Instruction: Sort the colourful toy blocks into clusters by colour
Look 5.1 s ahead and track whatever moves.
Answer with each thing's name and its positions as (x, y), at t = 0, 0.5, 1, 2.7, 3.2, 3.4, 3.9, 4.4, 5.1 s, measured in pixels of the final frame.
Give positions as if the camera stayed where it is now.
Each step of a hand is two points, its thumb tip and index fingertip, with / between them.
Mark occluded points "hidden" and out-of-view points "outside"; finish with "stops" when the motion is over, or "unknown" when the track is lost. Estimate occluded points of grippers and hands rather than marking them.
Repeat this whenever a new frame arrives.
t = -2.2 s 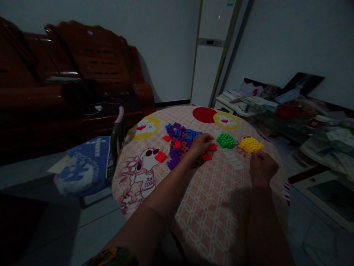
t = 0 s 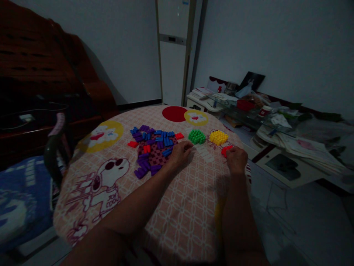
red toy block: hidden (179, 156) (179, 156) (179, 156) (184, 155) (186, 155) (197, 153) (201, 153) (224, 145)
left hand: (189, 151)/(193, 148) (184, 142)/(186, 135) (186, 141)/(187, 136) (195, 156)/(199, 152) (179, 156)/(180, 155) (184, 159)/(185, 156) (194, 154)/(195, 149) stops
right hand: (229, 151)/(227, 152) (230, 144)/(227, 147) (237, 144)/(230, 147) unknown

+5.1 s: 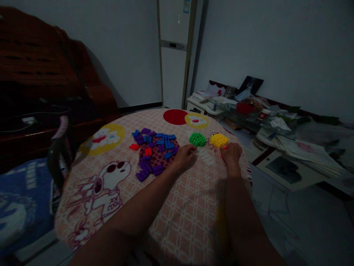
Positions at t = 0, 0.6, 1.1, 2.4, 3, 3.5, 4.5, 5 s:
red toy block: (148, 151) (148, 151) (148, 151) (148, 151) (149, 153) (173, 143) (231, 155) hidden
red toy block: (187, 150) (187, 150) (195, 151) (222, 152) hidden hidden hidden hidden
left hand: (195, 155)/(197, 151) (183, 147)/(186, 142) (196, 153)/(194, 153) (198, 154)/(200, 148) (158, 147)/(157, 145) (172, 143)/(171, 143) (176, 138)/(176, 135) (137, 142)/(135, 142)
right hand: (223, 148)/(225, 148) (215, 145)/(215, 144) (197, 152)/(193, 149) (224, 153)/(222, 153) (222, 147)/(221, 150) (194, 152)/(193, 152) (234, 158)/(231, 155) (231, 158)/(228, 157)

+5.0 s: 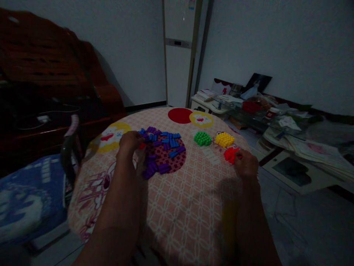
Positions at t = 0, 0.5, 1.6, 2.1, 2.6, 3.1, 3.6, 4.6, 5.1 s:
red toy block: (142, 146) (142, 145) (234, 153) hidden hidden hidden hidden hidden hidden
left hand: (143, 141)/(141, 140) (145, 147)/(142, 144) (206, 156)/(212, 146) (197, 145)/(200, 140) (242, 184)/(249, 177) (254, 245)/(266, 252) (254, 244)/(264, 254) (201, 141)/(205, 140) (155, 140)/(155, 134)
right hand: (237, 158)/(233, 156) (221, 154)/(218, 153) (237, 149)/(236, 152) (243, 157)/(242, 160) (195, 159)/(196, 167) (166, 166)/(172, 173) (172, 163)/(176, 171) (192, 150)/(194, 158) (189, 152)/(194, 160)

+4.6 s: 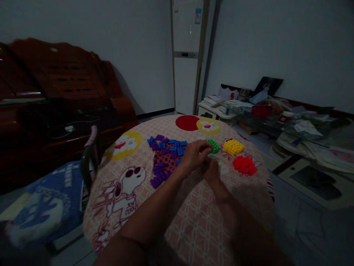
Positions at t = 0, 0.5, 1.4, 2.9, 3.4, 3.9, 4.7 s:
blue toy block: hidden (162, 145) (209, 153) hidden hidden (223, 161) (223, 161)
blue toy block: (150, 140) (150, 140) (150, 140) hidden (205, 155) (230, 155) hidden
left hand: (209, 150)/(213, 148) (163, 148)/(163, 142) (183, 143)/(183, 141) unknown
right hand: (200, 158)/(201, 167) (197, 160)/(202, 169) (209, 154)/(209, 152) (208, 156)/(207, 156) (208, 152)/(207, 151) (232, 153)/(232, 154) (230, 152)/(230, 156)

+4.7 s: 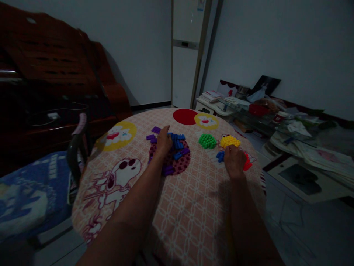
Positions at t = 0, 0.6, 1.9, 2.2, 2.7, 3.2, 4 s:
blue toy block: hidden (177, 143) (213, 146) (232, 147) (230, 149) (226, 147) (219, 151)
blue toy block: hidden hidden (201, 153) (206, 152) (216, 157) hidden hidden
left hand: (169, 136)/(172, 127) (180, 150)/(180, 144) (200, 151)/(200, 149) (207, 155)/(208, 154) (215, 164)/(216, 158) (210, 160)/(212, 154) (216, 161)/(218, 145)
right hand: (228, 148)/(227, 152) (212, 149)/(210, 153) (217, 145)/(216, 152) (236, 144)/(234, 151) (234, 146)/(232, 147) (230, 145)/(229, 144) (224, 150)/(217, 144)

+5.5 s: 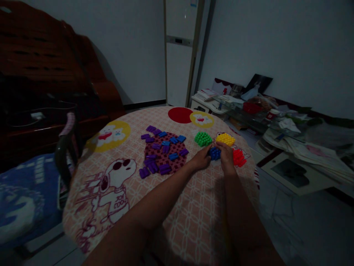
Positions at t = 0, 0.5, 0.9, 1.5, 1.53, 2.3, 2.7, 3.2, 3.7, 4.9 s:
blue toy block: (174, 140) (183, 144) (191, 147) (204, 152) (205, 153) (210, 155) (210, 154) (211, 156) (211, 156) hidden
blue toy block: (181, 138) (181, 138) (181, 138) (181, 138) (181, 138) (181, 138) (181, 138) hidden hidden (206, 152)
left hand: (210, 159)/(215, 145) (177, 139)/(179, 132) (176, 143)/(177, 138) (200, 153)/(203, 150) (200, 153)/(204, 152) (208, 160)/(209, 155) (211, 161)/(210, 156) (190, 144)/(189, 138) (185, 145)/(189, 143) (203, 159)/(208, 145)
right hand: (218, 145)/(215, 142) (221, 144)/(218, 140) stops

